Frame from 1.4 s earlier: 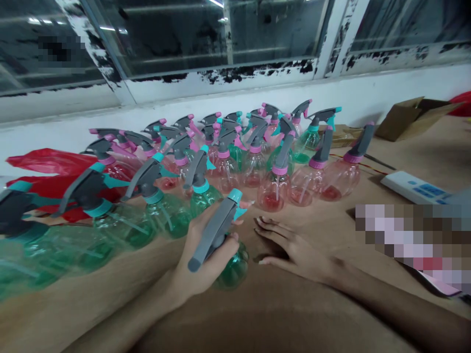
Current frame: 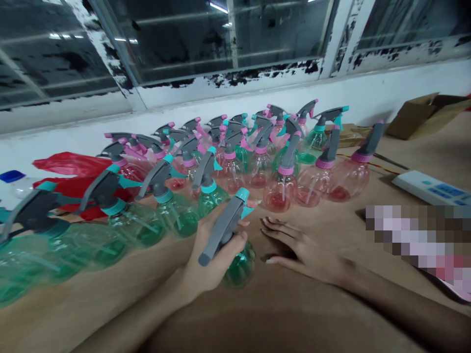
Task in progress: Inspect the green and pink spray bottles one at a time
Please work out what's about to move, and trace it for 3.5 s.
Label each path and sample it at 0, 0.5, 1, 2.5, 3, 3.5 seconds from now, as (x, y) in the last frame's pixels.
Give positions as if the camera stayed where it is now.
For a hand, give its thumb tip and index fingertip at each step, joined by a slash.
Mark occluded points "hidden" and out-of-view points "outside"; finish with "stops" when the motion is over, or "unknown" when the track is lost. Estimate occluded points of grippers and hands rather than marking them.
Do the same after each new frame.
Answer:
left hand: (245, 232)/(258, 209) (241, 231)/(250, 221) (243, 227)/(246, 232) (243, 226)/(247, 231) (236, 231)/(250, 226) (241, 225)/(243, 224)

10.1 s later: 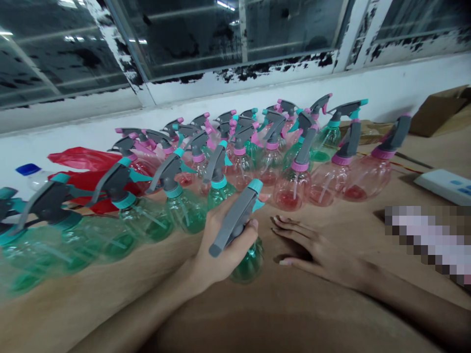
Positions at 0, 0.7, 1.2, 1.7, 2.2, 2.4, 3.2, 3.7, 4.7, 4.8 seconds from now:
green spray bottle: (242, 239) (242, 242) (241, 236) (256, 231) (267, 190) (265, 184) (261, 180) stops
pink spray bottle: (294, 176) (294, 176) (294, 176) (294, 176) (294, 176) (294, 176) (294, 176) (294, 176) (315, 247) (305, 250)
left hand: (254, 220)/(253, 222) (251, 224)/(257, 222) (251, 217)/(251, 221) (263, 214)/(263, 214) (287, 178)/(280, 162) (283, 186)/(266, 158) (267, 248)/(272, 249) (280, 215)/(284, 216) (335, 239)/(335, 203) (317, 238)/(328, 207)
right hand: (285, 263)/(274, 228) (285, 263)/(274, 227) (285, 263)/(273, 227) (288, 262)/(277, 224) (261, 223)/(269, 191) (260, 212)/(271, 192) (299, 192)/(300, 184) (289, 180)/(301, 165) (292, 290)/(296, 246) (283, 296)/(287, 244)

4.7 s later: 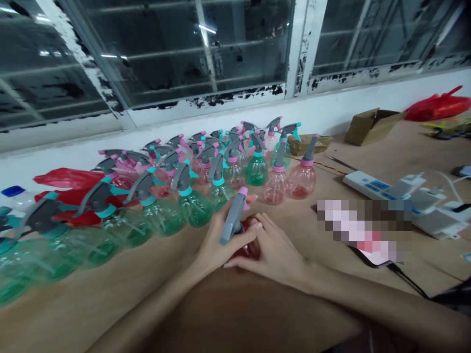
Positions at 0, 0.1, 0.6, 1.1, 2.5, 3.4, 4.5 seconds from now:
pink spray bottle: (243, 233) (236, 236) (197, 240) (198, 239) (197, 236) (197, 236) (196, 240)
left hand: (255, 227)/(257, 203) (245, 227)/(252, 206) (205, 227)/(214, 204) (206, 229)/(217, 210) (205, 222)/(209, 217) (204, 225)/(208, 224) (204, 230)/(209, 230)
right hand: (228, 264)/(239, 237) (220, 268)/(232, 235) (221, 255)/(220, 234) (234, 255)/(228, 232) stops

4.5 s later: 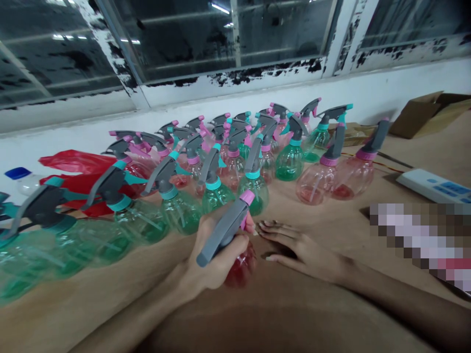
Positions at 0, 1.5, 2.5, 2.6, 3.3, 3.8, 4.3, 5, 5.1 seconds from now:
left hand: (245, 233)/(254, 234) (246, 222)/(247, 226) (243, 231)/(252, 231) (243, 227)/(251, 227) (246, 221)/(249, 231) (245, 221)/(247, 232) (245, 220)/(246, 230) (246, 227)/(252, 230) (245, 230)/(252, 233)

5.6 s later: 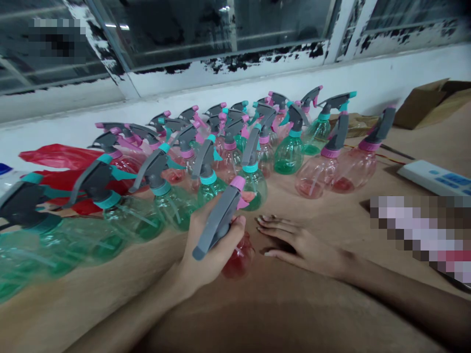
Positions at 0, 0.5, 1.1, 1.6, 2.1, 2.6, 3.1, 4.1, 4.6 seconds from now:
pink spray bottle: (232, 236) (232, 236) (232, 236) (232, 236) (231, 238) (231, 234) (231, 235) (297, 186) (292, 174)
left hand: (241, 217)/(243, 222) (240, 217)/(242, 224) (241, 215)/(242, 224) (241, 216)/(243, 225) (239, 223)/(245, 227) (241, 214)/(243, 222) (240, 215)/(245, 215) (320, 168)/(314, 155) (316, 180)/(292, 146)
right hand: (270, 256)/(257, 229) (270, 256)/(257, 228) (270, 256)/(258, 229) (270, 257)/(258, 228) (270, 256)/(258, 229) (270, 256)/(257, 228) (270, 257)/(257, 229) (293, 227)/(297, 197) (291, 193)/(294, 174)

